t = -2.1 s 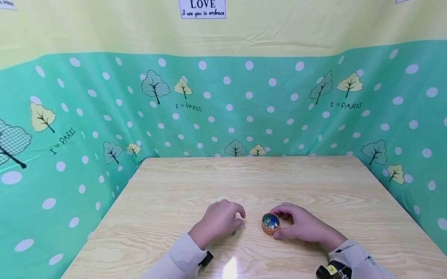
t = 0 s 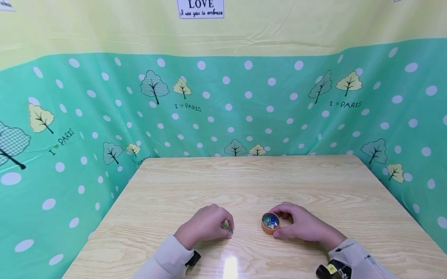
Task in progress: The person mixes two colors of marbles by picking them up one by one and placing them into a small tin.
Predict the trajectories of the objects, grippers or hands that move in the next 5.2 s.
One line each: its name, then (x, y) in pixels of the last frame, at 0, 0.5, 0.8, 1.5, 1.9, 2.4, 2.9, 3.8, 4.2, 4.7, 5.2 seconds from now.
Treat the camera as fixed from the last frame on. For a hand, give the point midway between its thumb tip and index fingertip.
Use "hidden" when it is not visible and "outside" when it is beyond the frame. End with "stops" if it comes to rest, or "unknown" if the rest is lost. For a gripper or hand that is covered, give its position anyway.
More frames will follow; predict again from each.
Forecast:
green glass marble: (230, 231) (230, 230) (232, 230) (238, 226) (242, 223) (247, 218) (253, 217) (266, 215) stops
left hand: (229, 238) (229, 238) (231, 237) (235, 231) (240, 227) (246, 223) (252, 221) (265, 219) stops

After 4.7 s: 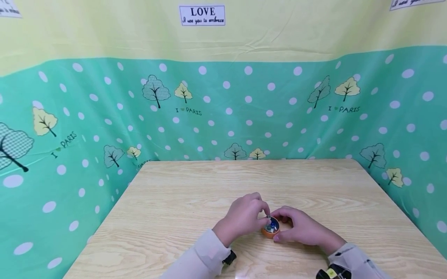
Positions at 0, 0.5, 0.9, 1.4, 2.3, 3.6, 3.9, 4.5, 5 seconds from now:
left hand: (268, 221) (268, 220) (268, 221) (268, 222) (259, 222) (232, 221) (225, 221) (219, 231) (217, 233)

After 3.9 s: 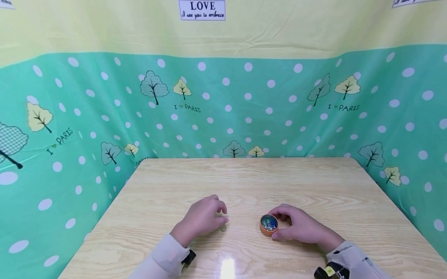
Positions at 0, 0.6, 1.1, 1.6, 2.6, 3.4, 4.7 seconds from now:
yellow glass marble: (223, 229) (223, 229) (223, 229) (223, 229) (232, 224) (247, 218) (267, 218)
left hand: (224, 219) (218, 229) (216, 231) (217, 231) (229, 231) (244, 222) (267, 220)

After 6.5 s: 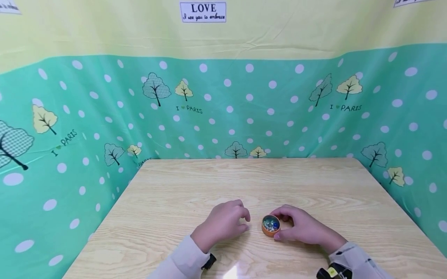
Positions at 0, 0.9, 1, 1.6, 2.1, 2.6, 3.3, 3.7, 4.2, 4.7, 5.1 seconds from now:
dark amber glass marble: hidden hidden hidden (222, 227) (222, 227) (222, 227) (226, 223) (229, 222) (237, 218) (243, 215) (252, 214)
left hand: (246, 228) (226, 226) (225, 226) (218, 232) (217, 232) (219, 233) (222, 229) (225, 227) (234, 223) (240, 221) (250, 218)

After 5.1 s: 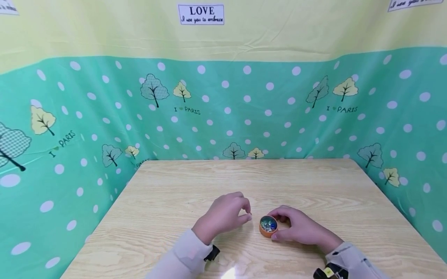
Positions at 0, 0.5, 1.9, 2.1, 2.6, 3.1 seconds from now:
dark amber glass marble: (250, 215) (262, 217) hidden hidden hidden hidden
left hand: (248, 219) (261, 221) (267, 222) (267, 222) (267, 223) (266, 226)

